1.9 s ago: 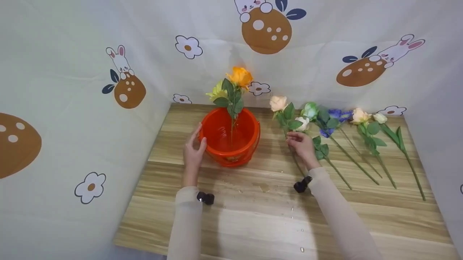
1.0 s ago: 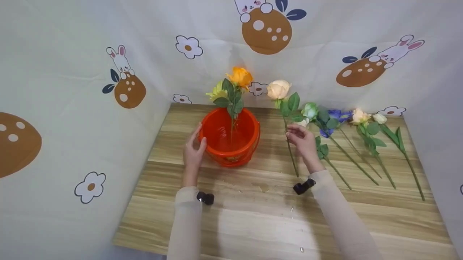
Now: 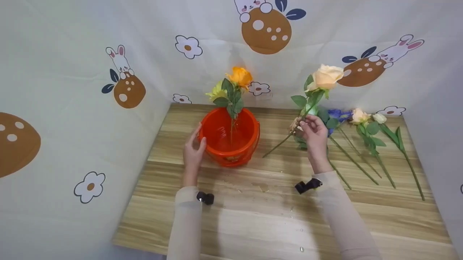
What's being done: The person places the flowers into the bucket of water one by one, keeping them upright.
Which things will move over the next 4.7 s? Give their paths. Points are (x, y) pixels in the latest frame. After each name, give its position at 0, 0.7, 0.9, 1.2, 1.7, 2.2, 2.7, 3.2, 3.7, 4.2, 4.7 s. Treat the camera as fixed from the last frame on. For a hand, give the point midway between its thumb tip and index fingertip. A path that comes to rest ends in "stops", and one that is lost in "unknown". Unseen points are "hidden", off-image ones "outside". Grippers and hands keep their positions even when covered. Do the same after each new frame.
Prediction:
peach rose with side bud: (311, 103) (324, 97) (323, 93) (317, 87) (295, 86) (272, 94) (252, 99) (246, 100) (251, 102) stops
right hand: (300, 121) (308, 112) (307, 109) (300, 103) (280, 104) (262, 114) (247, 122) (243, 123) (243, 123) (242, 124) (252, 121)

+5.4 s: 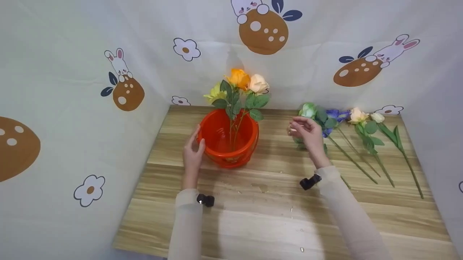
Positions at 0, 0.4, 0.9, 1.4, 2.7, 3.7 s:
cream rose: (302, 143) (302, 143) (302, 143) (302, 143) (313, 145) (310, 138)
right hand: (291, 123) (320, 134) (331, 150) (334, 156) (328, 165) (317, 163)

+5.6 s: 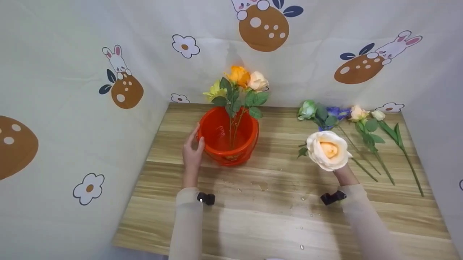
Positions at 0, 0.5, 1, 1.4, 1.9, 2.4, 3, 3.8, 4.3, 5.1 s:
cream rose: hidden (314, 146) (283, 125) (251, 105) (225, 100) (217, 105) (211, 121) stops

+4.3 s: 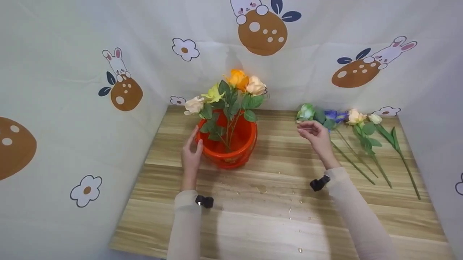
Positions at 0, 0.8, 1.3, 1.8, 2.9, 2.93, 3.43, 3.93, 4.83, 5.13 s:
green rose: (320, 121) (320, 121) (320, 121) (314, 132) (310, 131) (310, 131) (312, 124) (319, 115) (311, 83) (297, 78)
right hand: (297, 129) (331, 137) (333, 140) (320, 148) (305, 148) (305, 148) (303, 142) (305, 130) (292, 103) (276, 100)

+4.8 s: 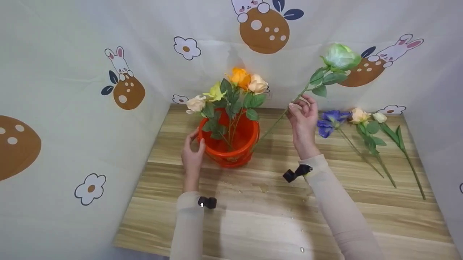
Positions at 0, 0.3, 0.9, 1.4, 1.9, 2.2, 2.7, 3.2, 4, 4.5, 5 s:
green rose: (313, 83) (299, 78) (253, 94) (245, 98) (249, 99) stops
blue iris: (334, 124) (334, 124) (334, 124) (334, 124) (334, 124) (334, 124) (334, 124) (334, 124) (327, 129) (324, 130) (323, 127)
right hand: (294, 102) (278, 100) (244, 118) (241, 121) (262, 124) (282, 124) (316, 130) (340, 135) (330, 144) (320, 142) (318, 141)

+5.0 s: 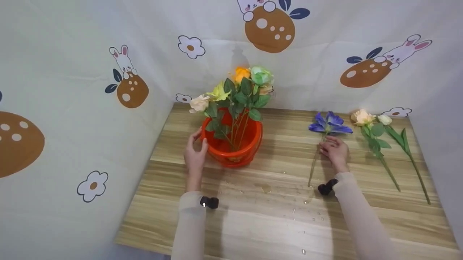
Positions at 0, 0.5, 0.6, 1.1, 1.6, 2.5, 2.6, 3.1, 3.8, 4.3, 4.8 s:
blue iris: (328, 128) (330, 124) (331, 122) (329, 109) (324, 98) (304, 82) (300, 82) (289, 77) (255, 88) (240, 102) (240, 102)
right hand: (321, 142) (321, 138) (321, 136) (317, 124) (309, 114) (290, 100) (287, 100) (274, 97) (247, 107) (255, 117) (291, 123)

